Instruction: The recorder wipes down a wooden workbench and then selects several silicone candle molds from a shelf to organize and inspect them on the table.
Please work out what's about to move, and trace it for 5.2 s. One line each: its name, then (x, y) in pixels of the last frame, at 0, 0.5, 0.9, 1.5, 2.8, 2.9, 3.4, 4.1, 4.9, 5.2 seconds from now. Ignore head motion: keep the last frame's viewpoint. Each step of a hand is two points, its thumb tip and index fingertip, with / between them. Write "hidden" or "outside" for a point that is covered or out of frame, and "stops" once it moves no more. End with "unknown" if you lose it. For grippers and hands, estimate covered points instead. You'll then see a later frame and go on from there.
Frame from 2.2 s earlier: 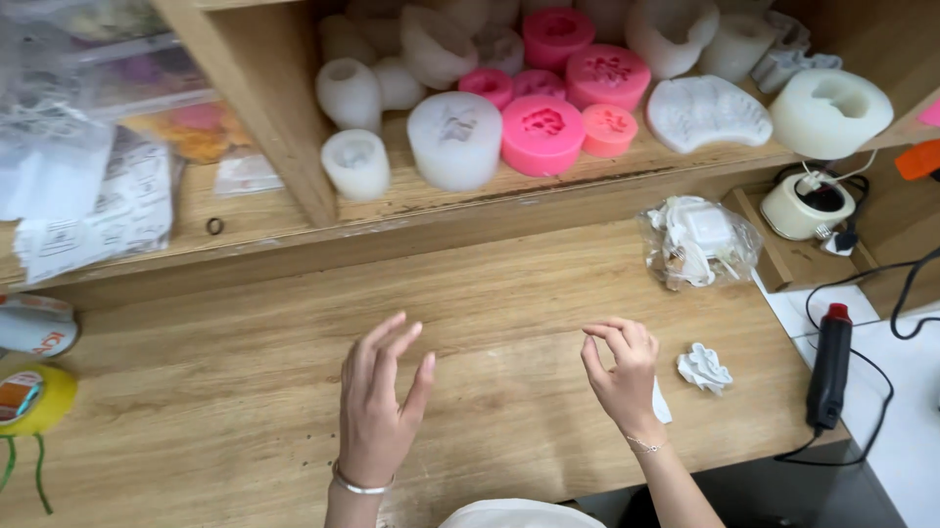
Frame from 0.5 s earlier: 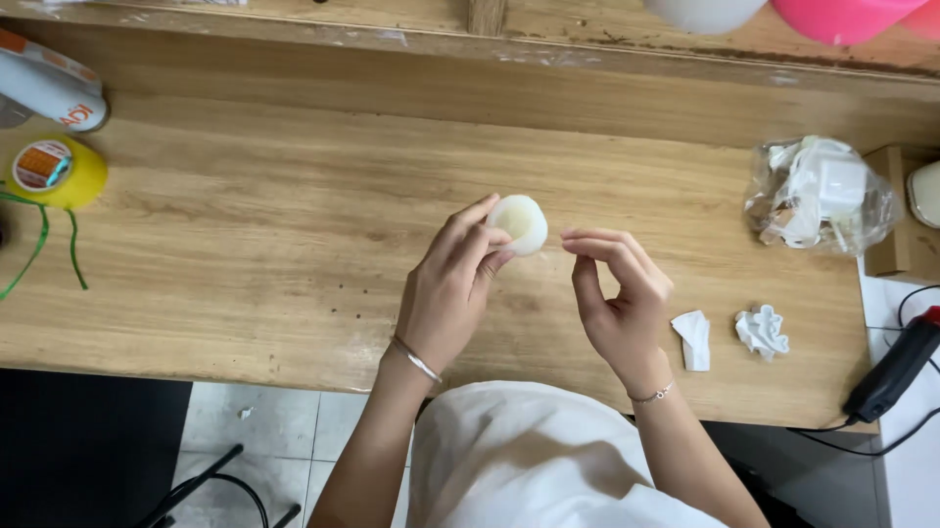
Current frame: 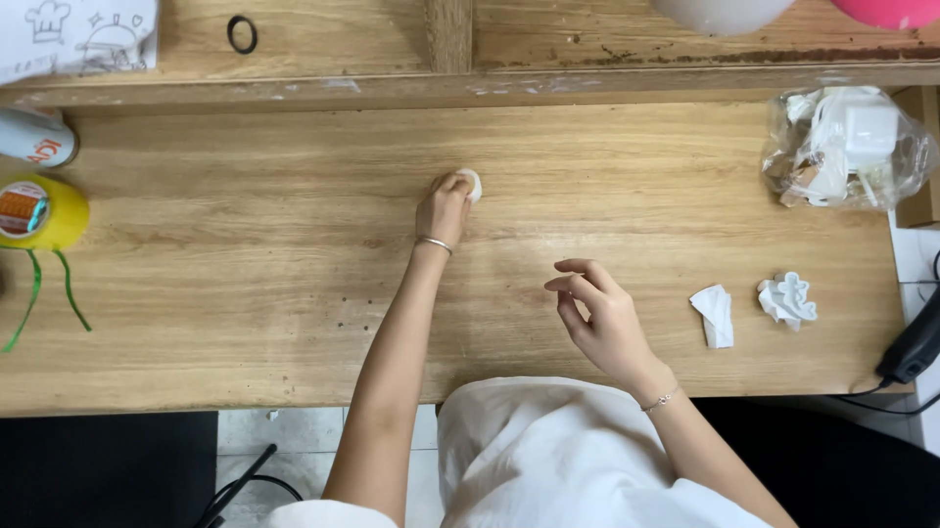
large white round mold: (723, 13) (723, 13) (723, 13) (723, 13) (601, 273) (590, 282) (514, 199) (495, 178) hidden hidden
medium pink round mold: (889, 10) (889, 10) (889, 10) (889, 10) (889, 10) (889, 10) (889, 10) (889, 10) (889, 10) outside
left hand: (470, 200)/(470, 192) (456, 186)/(460, 179) (546, 244)/(529, 244) (821, 6)/outside (624, 316)/(593, 214) (588, 316)/(585, 227) (512, 305)/(480, 250) (471, 322)/(449, 292) (920, 74)/outside (893, 45)/outside
right hand: (563, 296)/(550, 287) (559, 298)/(550, 288) (555, 284)/(563, 286) (858, 30)/outside (605, 344)/(637, 214) (581, 335)/(595, 226) (505, 221)/(520, 164) (501, 203)/(528, 149) (897, 109)/outside (865, 56)/outside

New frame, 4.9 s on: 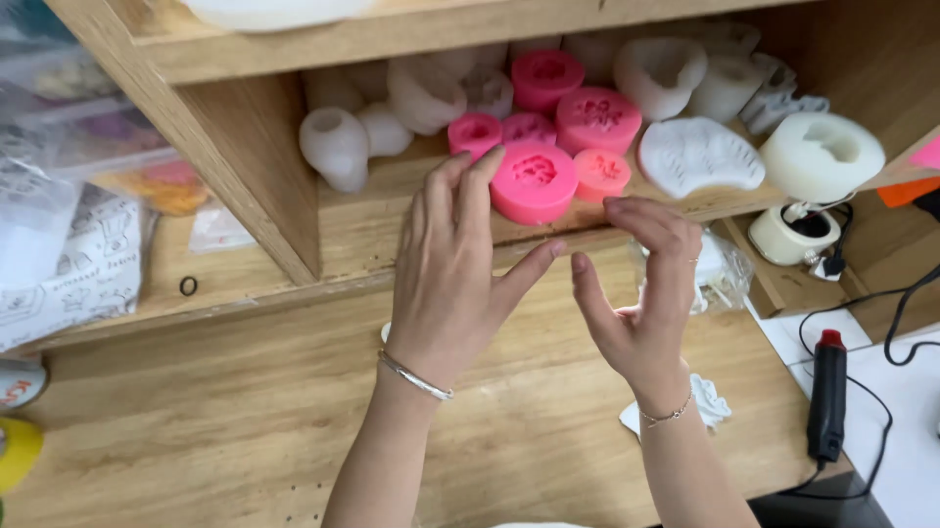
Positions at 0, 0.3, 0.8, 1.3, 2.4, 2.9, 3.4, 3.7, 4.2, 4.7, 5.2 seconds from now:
medium pink round mold: (533, 180) (549, 184) (551, 191) (551, 363) (467, 336) (462, 341) (464, 326) stops
left hand: (559, 239)/(496, 146) (559, 222)/(520, 119) (569, 228)/(529, 131) (566, 409)/(503, 323) (442, 484)/(418, 433) (447, 474)/(429, 428) (523, 342)/(513, 293) (617, 164)/(589, 111) (635, 162)/(590, 97) (618, 152)/(570, 78) (613, 137)/(539, 64)
right hand: (581, 253)/(613, 222) (555, 228)/(622, 146) (556, 242)/(613, 167) (627, 369)/(633, 321) (477, 340)/(482, 338) (468, 344)/(478, 350) (565, 305)/(555, 295) (642, 220)/(653, 203) (592, 213)/(605, 198) (590, 219)/(600, 202) (587, 225)/(592, 209)

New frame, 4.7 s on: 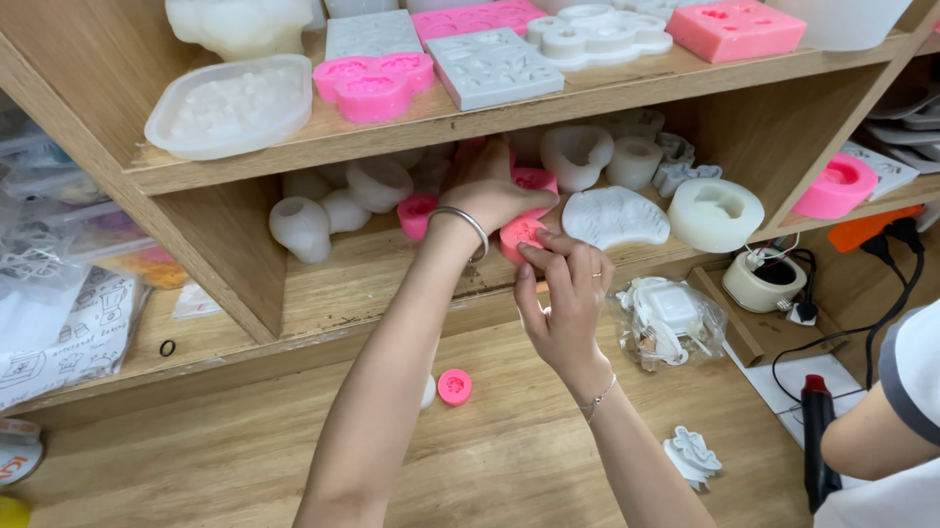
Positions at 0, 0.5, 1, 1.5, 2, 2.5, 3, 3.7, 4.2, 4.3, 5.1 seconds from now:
large pink flower mold: (535, 183) (503, 179) (357, 409) (372, 422) (376, 436) (371, 427) (365, 416) stops
small coral flower mold: (523, 239) (523, 239) (523, 239) (523, 239) (523, 239) (523, 239) (508, 232) (474, 346) (429, 461) (434, 468) (405, 428)
left hand: (554, 204)/(509, 144) (526, 191)/(463, 135) (379, 430)/(326, 374) (388, 435)/(349, 392) (402, 457)/(363, 411) (415, 383)/(403, 380) (456, 285)/(468, 238) (487, 375)/(452, 314) (461, 497)/(427, 441) (458, 502)/(433, 450) (421, 444)/(408, 419)
right hand: (522, 266)/(527, 250) (522, 271)/(523, 256) (526, 265)/(525, 253) (522, 275)/(511, 249) (517, 281)/(513, 251) (515, 261)/(523, 233) (492, 253)/(521, 203) (467, 376)/(511, 336) (441, 485)/(443, 436) (445, 491)/(446, 447) (465, 481)/(464, 451)

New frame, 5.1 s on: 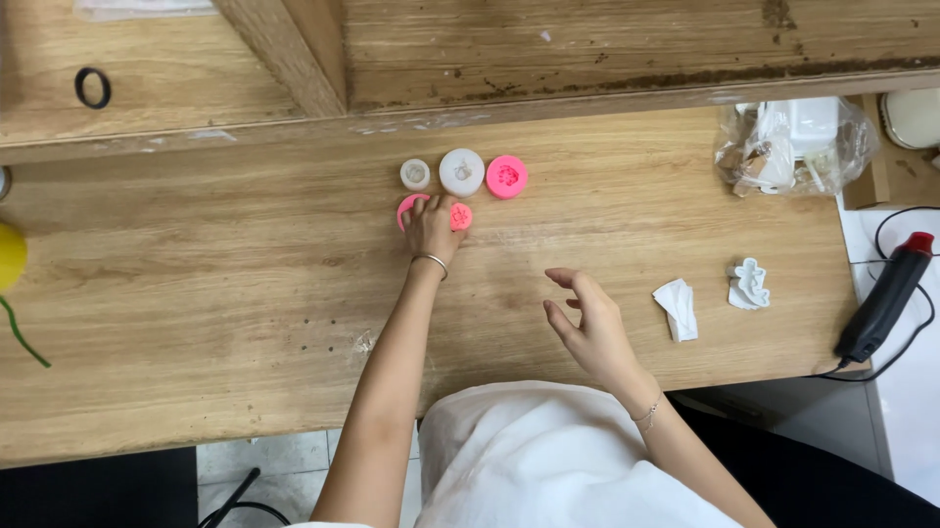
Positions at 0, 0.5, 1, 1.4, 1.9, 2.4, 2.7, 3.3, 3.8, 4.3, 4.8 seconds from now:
small coral flower mold: (458, 217) (479, 221) stops
white wavy-edged bowl mold: outside outside outside outside outside outside hidden (689, 416) (502, 264) (490, 229) (513, 220)
left hand: (467, 232)/(455, 202) (486, 243)/(469, 203) (684, 133)/(671, 103) outside outside outside outside (600, 273)/(518, 277) (521, 289)/(496, 250) (470, 343)/(447, 302) (523, 330)/(512, 307)
right hand: (547, 305)/(551, 272) (556, 297)/(555, 273) (759, 152)/(742, 156) outside outside outside outside (773, 131)/(788, 91) (523, 247)/(526, 234) (508, 235)/(513, 226) (533, 221)/(534, 214)

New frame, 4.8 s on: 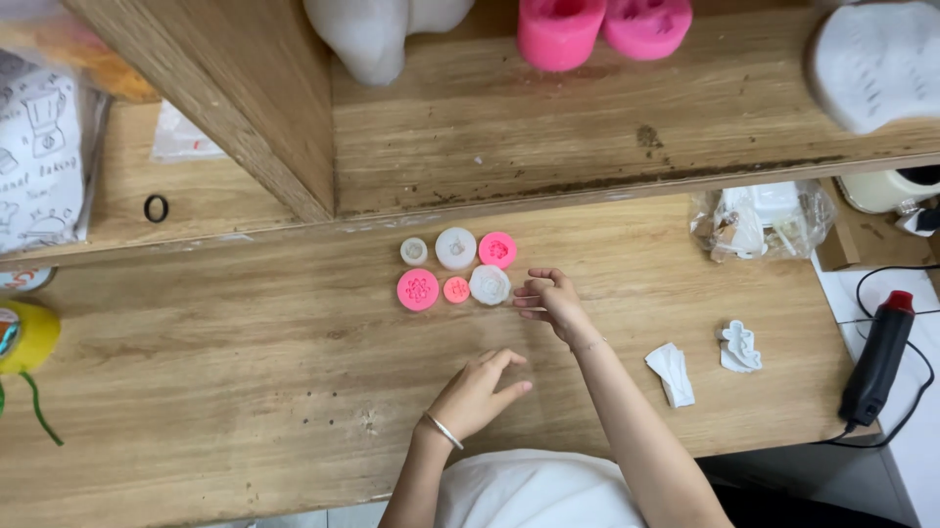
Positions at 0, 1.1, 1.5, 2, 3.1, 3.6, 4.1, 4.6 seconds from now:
small pink cylindrical mold: (560, 29) outside outside (606, 216) (517, 291) (519, 275) stops
shallow light pink mold: (646, 25) (646, 25) (646, 25) (646, 25) (646, 25) (646, 25) (646, 25) (666, 19)
left hand: (524, 386)/(513, 363) (604, 1)/outside outside (645, 268)/(649, 198) (491, 423)/(461, 383) (620, 374)/(622, 327) (677, 59)/outside (688, 50)/(650, 41)
right hand: (532, 281)/(532, 273) outside (654, 14)/outside (605, 277)/(668, 205) (515, 304)/(523, 278) (514, 298)/(539, 252) (540, 340)/(520, 281) (596, 355)/(566, 286)

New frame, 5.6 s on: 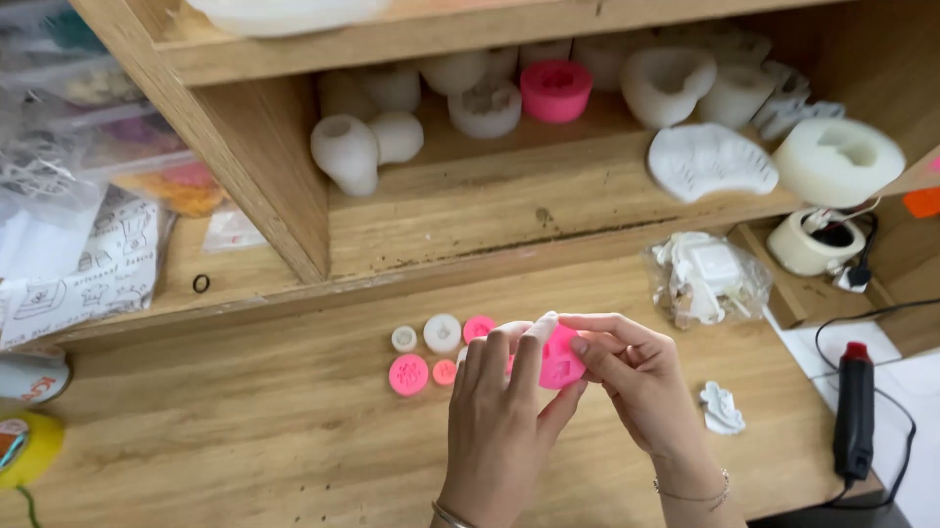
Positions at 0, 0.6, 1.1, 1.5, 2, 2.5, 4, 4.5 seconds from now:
shallow light pink mold: (557, 356) (536, 364) (504, 358) (497, 355) (512, 346) stops
flat white fan-shaped mold: (711, 161) (711, 161) (711, 161) (711, 161) (711, 161) (699, 199) (651, 268) (570, 399)
left hand: (580, 383)/(545, 313) (522, 514)/(494, 460) outside/(438, 522) outside/(444, 521) (572, 462)/(569, 425) (708, 229)/(695, 183) (669, 309)/(623, 233) (572, 455)/(536, 386)
right hand: (584, 344)/(566, 320) (548, 361)/(546, 355) (515, 357)/(519, 352) (510, 357)/(515, 354) (611, 318)/(610, 312) (716, 243)/(731, 212) (725, 324)/(722, 294) (612, 381)/(591, 372)

